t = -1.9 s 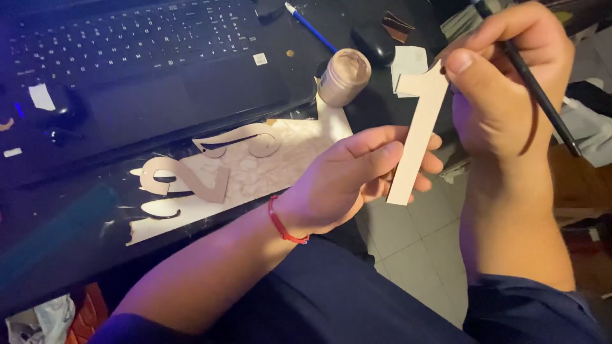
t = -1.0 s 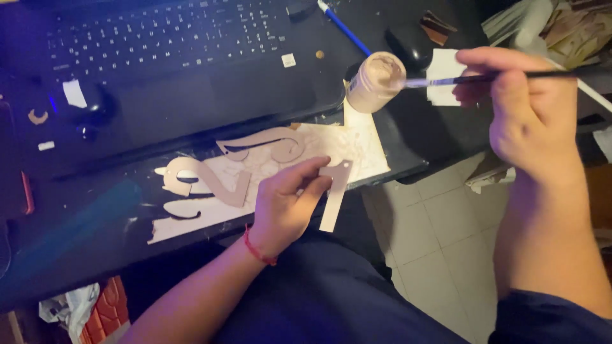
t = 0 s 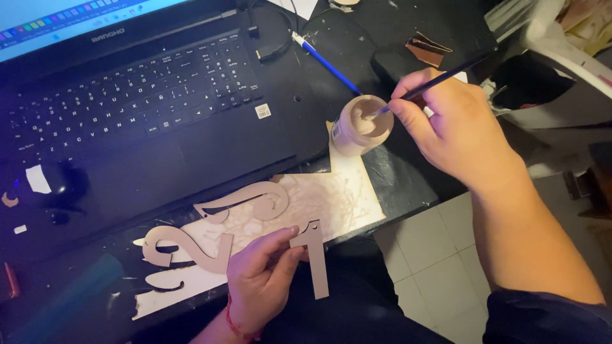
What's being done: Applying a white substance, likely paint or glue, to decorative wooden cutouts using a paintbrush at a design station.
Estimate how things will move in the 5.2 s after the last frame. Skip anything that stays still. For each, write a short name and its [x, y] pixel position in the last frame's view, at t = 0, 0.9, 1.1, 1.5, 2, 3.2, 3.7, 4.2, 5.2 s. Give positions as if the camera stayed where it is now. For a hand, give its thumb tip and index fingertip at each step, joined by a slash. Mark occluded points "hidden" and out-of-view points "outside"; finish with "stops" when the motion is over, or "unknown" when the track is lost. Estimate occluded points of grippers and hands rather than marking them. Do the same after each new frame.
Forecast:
wooden number 1 cutout: [317, 257] [315, 256] [313, 251] [305, 252] [298, 254] stops
black-handled paintbrush: [432, 83] [480, 146] [442, 247] [396, 343] outside [391, 229] [380, 247] [394, 235] [399, 275]
left hand: [298, 250]/[295, 232] [298, 242]/[299, 226] [298, 238]/[297, 219] [289, 243]/[288, 225] [281, 245]/[282, 226] [281, 241]/[282, 227] [280, 240]/[280, 225] stops
right hand: [396, 103]/[398, 101] [496, 137]/[503, 134] [457, 252]/[471, 249] [366, 317]/[376, 310] [354, 329]/[360, 321] [395, 233]/[402, 222] [371, 254]/[391, 237] [386, 238]/[403, 230] [389, 278]/[404, 265]

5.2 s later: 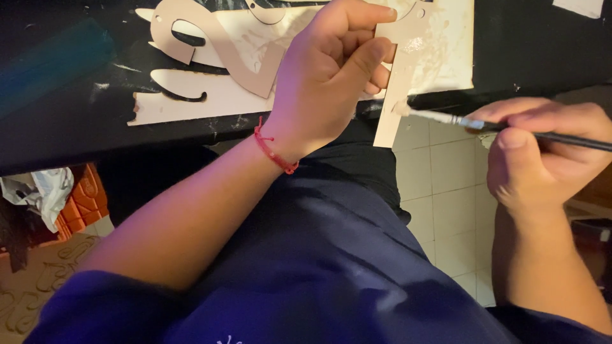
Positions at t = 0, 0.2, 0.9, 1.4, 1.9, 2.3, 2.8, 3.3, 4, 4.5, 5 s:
black-handled paintbrush: [516, 132] [514, 151] [496, 197] [501, 192] [491, 183] [506, 175] [543, 162] [541, 99] [574, 96] [595, 37] [579, 63]
left hand: [380, 42]/[387, 22] [379, 41]/[388, 22] [379, 44]/[390, 22] [376, 48]/[388, 23] [384, 47]/[391, 24] [385, 47]/[392, 24] [385, 53]/[393, 32] [381, 54]/[394, 28] [385, 55]/[394, 36] stops
right hand: [508, 130]/[521, 124] [493, 150]/[503, 142] [454, 181]/[463, 181] [455, 174]/[462, 171] [440, 160]/[455, 161] [470, 164]/[475, 157] [510, 162]/[531, 145] [514, 89]/[530, 86] [559, 94]/[537, 82] outside/[572, 21] [537, 46]/[530, 46]

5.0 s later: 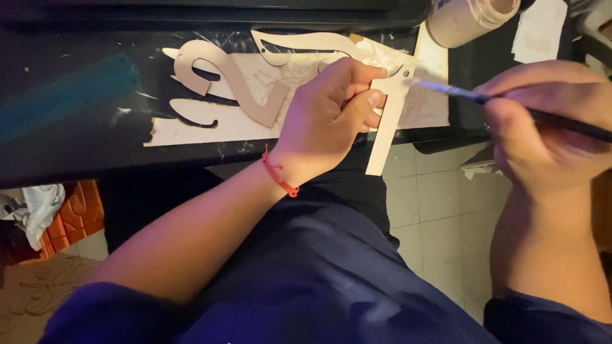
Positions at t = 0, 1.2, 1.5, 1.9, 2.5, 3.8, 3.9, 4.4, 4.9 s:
black-handled paintbrush: [526, 113] [517, 138] [505, 152] [527, 126] [550, 108] [562, 73] [563, 77] [564, 105] [548, 123]
right hand: [494, 98]/[490, 97] [503, 130]/[493, 116] [455, 132]/[471, 142] [515, 120]/[496, 108] [530, 107]/[546, 97] [511, 62]/[530, 65] [546, 67]/[553, 70] [516, 92]/[533, 91] [488, 130]/[496, 119]

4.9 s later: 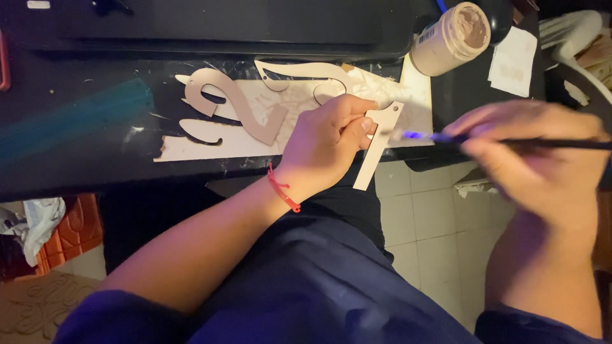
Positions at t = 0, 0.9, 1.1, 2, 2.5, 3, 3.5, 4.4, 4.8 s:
wooden number 1 cutout: [377, 144] [376, 143] [375, 141] [379, 137] [377, 138] [378, 139] [379, 138] [382, 140] [410, 143]
black-handled paintbrush: [512, 141] [487, 195] [469, 237] [444, 232] [448, 240] [454, 248] [450, 248] [475, 245] [540, 237]
left hand: [358, 125]/[376, 111] [360, 121]/[376, 106] [357, 120]/[375, 106] [364, 122]/[376, 107] [364, 118]/[375, 105] [362, 118]/[374, 107] [364, 119]/[374, 107] [370, 120]/[380, 107] [423, 114]/[440, 114]
right hand: [462, 148]/[469, 138] [438, 172]/[447, 182] [417, 210]/[431, 226] [396, 214]/[407, 217] [397, 220]/[407, 221] [405, 232]/[413, 231] [405, 234]/[416, 235] [442, 241]/[451, 234] [553, 244]/[557, 243]

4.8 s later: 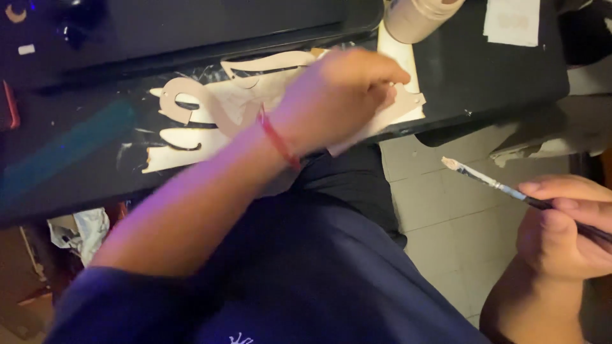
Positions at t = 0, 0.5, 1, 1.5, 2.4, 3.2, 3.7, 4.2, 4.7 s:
wooden number 1 cutout: [379, 120] [361, 106] [355, 97] [365, 101] [366, 101] [371, 112] [372, 111] [374, 113] [374, 117]
black-handled paintbrush: [540, 204] [530, 164] [484, 53] [463, 45] [460, 33] [486, 82] [483, 77] [482, 77] [473, 70]
left hand: [386, 88]/[405, 85] [341, 65]/[376, 52] [336, 114]/[335, 96] [334, 103]/[340, 107] [335, 102]/[341, 107] [338, 99]/[345, 112] [342, 100]/[345, 108] [341, 97]/[347, 112] [339, 96]/[345, 114]
right hand: [554, 211]/[561, 209] [537, 172]/[543, 164] [479, 50]/[511, 21] [434, 55]/[469, 17] [423, 40]/[453, 28] [465, 78]/[507, 77] [454, 77]/[490, 72] [448, 79]/[485, 71] [431, 80]/[462, 68]

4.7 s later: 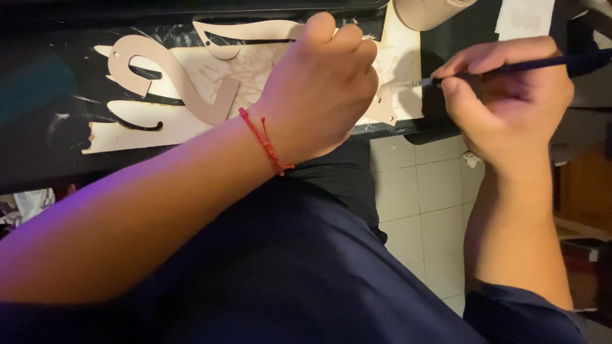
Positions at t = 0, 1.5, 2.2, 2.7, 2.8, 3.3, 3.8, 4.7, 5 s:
black-handled paintbrush: [497, 71] [510, 90] [502, 86] [499, 78] [495, 71] [504, 117] [492, 143] [500, 102] [509, 128]
right hand: [446, 76]/[485, 67] [487, 79]/[539, 82] [478, 75]/[517, 69] [471, 66]/[509, 63] [463, 66]/[497, 64] [477, 96]/[509, 110] [462, 125]/[490, 137] [472, 84]/[501, 93] [501, 117]/[528, 120]

